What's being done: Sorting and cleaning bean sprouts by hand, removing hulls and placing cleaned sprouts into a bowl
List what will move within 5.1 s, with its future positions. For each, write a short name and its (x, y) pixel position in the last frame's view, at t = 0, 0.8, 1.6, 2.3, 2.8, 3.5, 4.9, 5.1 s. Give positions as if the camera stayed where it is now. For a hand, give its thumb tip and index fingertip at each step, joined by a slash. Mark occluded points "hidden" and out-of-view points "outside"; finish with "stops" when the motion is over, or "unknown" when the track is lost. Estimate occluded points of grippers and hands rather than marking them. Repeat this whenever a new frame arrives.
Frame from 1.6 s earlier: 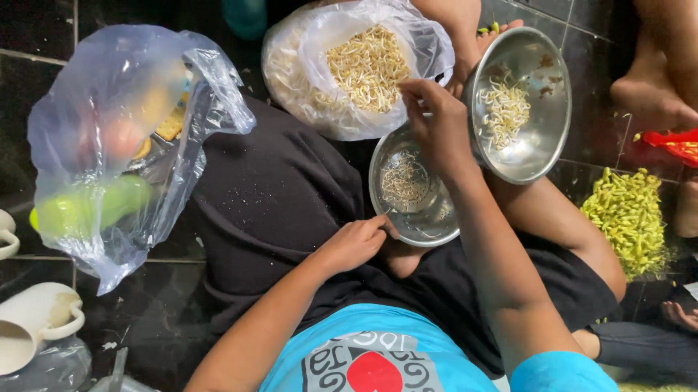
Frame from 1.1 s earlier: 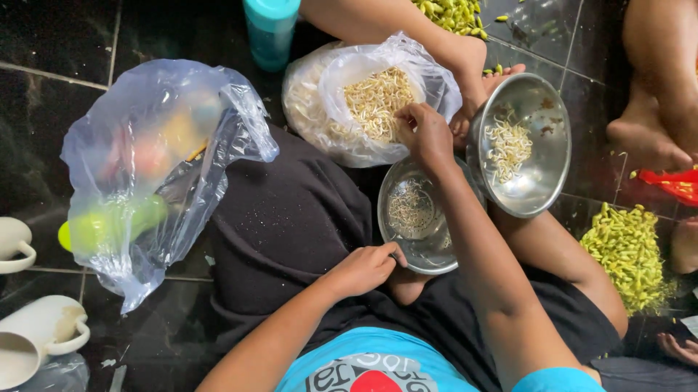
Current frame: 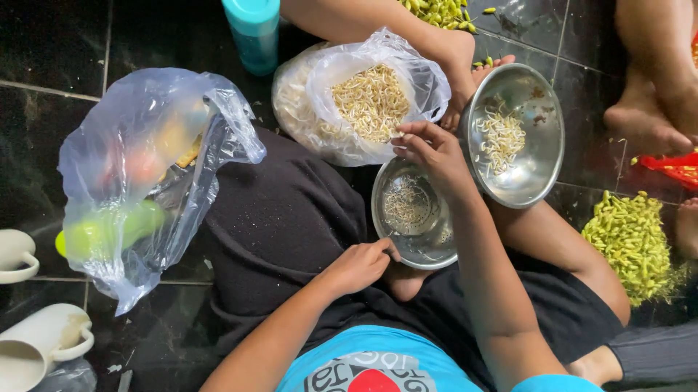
bean sprout: (397, 135) (389, 252) (390, 260) (391, 267) hidden hidden hidden hidden
left hand: (382, 256)/(393, 257) (381, 256)/(384, 251) (383, 260)/(395, 253) (384, 268)/(382, 278) (384, 267)/(389, 273) (380, 262)/(391, 269) (384, 255)/(394, 255) (383, 255)/(395, 255)
right hand: (403, 136)/(399, 126) (394, 252)/(394, 246) (401, 261)/(399, 257) (414, 248)/(408, 241) (405, 271)/(403, 263) (491, 196)/(486, 182) (400, 259)/(396, 254) (393, 258)/(393, 255)

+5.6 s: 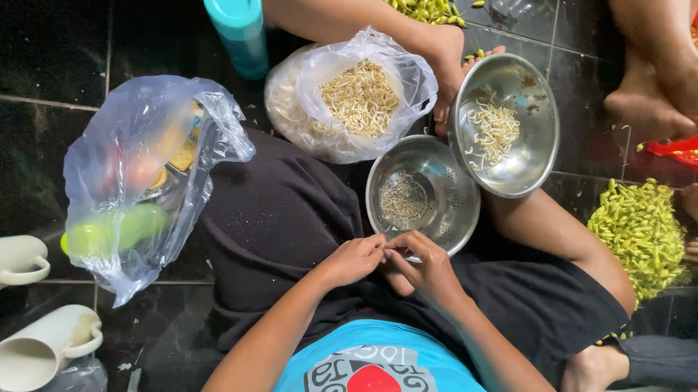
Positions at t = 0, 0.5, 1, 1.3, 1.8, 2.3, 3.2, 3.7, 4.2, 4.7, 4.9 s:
bean sprout: hidden hidden hidden hidden hidden (382, 129) (381, 245) stops
right hand: (387, 253)/(388, 248) (406, 237)/(405, 229) (426, 227)/(423, 220) (490, 145)/(499, 129) (353, 121)/(348, 107) (384, 127)/(385, 117) (385, 245)/(389, 237) (394, 248)/(395, 243) (391, 250)/(393, 244) (388, 250)/(390, 244) (394, 250)/(393, 251)

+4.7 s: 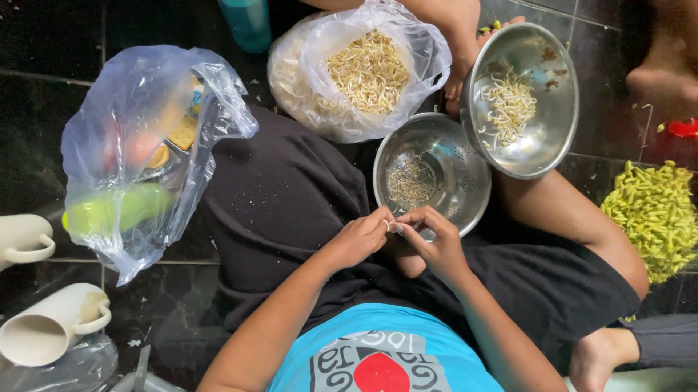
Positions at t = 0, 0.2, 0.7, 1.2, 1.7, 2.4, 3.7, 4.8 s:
left hand: (382, 222)/(388, 228) (384, 226)/(388, 229) (387, 228)/(385, 234) (380, 228)/(393, 231) (377, 227)/(388, 231) (376, 230)/(387, 234) (386, 234)/(392, 241) (381, 238)/(386, 248)
right hand: (395, 229)/(398, 222) (401, 229)/(401, 229) (417, 215)/(417, 218) (435, 208)/(435, 199) (420, 104)/(419, 93) (379, 93)/(379, 86) (393, 233)/(396, 226) (407, 234)/(408, 217)

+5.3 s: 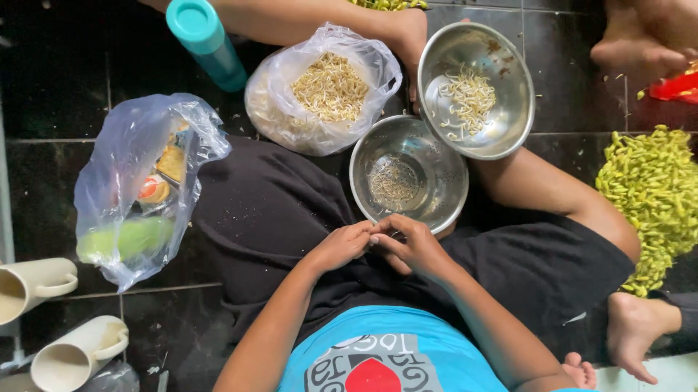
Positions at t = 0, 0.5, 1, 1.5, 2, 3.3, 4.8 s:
left hand: (366, 238)/(376, 246) (361, 236)/(373, 240) (355, 232)/(367, 236) (362, 235)/(372, 240) (363, 236)/(378, 242) (362, 232)/(377, 235) (359, 235)/(370, 229)
right hand: (374, 242)/(376, 234) (454, 122)/(458, 104) (308, 93)/(301, 82) (379, 205)/(371, 201) (380, 240)/(385, 236) (387, 222)/(387, 216) (347, 122)/(348, 112)

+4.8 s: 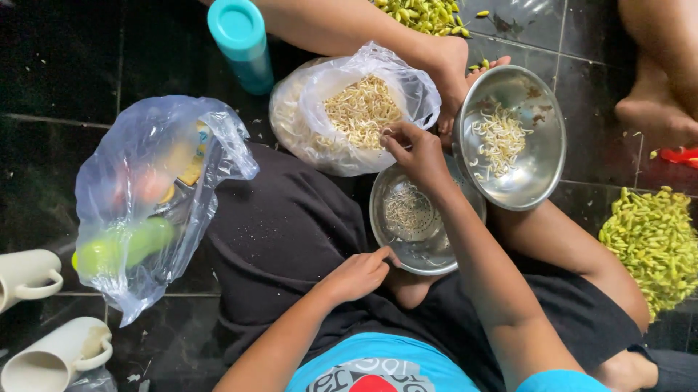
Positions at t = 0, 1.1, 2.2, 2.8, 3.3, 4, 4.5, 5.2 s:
bean sprout: (383, 135) (393, 255) (398, 261) (399, 264) hidden hidden hidden hidden
left hand: (383, 266)/(390, 258) (384, 261)/(395, 261) (387, 263)/(391, 278) (391, 266)/(390, 280) (391, 265)/(391, 279) (384, 265)/(399, 275) (381, 269)/(403, 263) (376, 263)/(394, 256)
right hand: (382, 143)/(384, 132) (399, 257)/(397, 251) (406, 266)/(409, 262) (404, 263)/(401, 261) (420, 246)/(429, 235) (397, 267)/(395, 256) (524, 186)/(531, 166) (383, 128)/(380, 121)

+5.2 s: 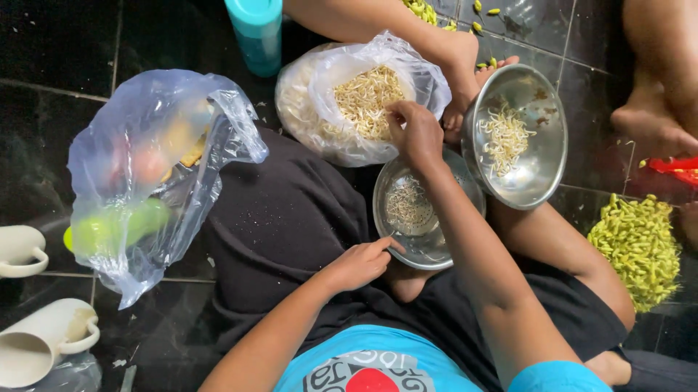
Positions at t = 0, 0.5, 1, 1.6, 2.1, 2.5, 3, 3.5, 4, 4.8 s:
left hand: (382, 255)/(399, 249) (384, 252)/(395, 244) (386, 256)/(398, 259) (384, 254)/(401, 252) (385, 254)/(396, 266) (383, 257)/(401, 261) (385, 258)/(390, 264) (383, 254)/(392, 267) (381, 252)/(386, 264) (382, 255)/(391, 260)
right hand: (391, 119)/(389, 112) (410, 249)/(406, 243) (398, 253)/(403, 248) (397, 258)/(400, 253) (416, 237)/(413, 227) (397, 262)/(393, 253) (574, 201)/(584, 184) (590, 254)/(601, 244) (396, 120)/(395, 113) (405, 143)/(401, 124)

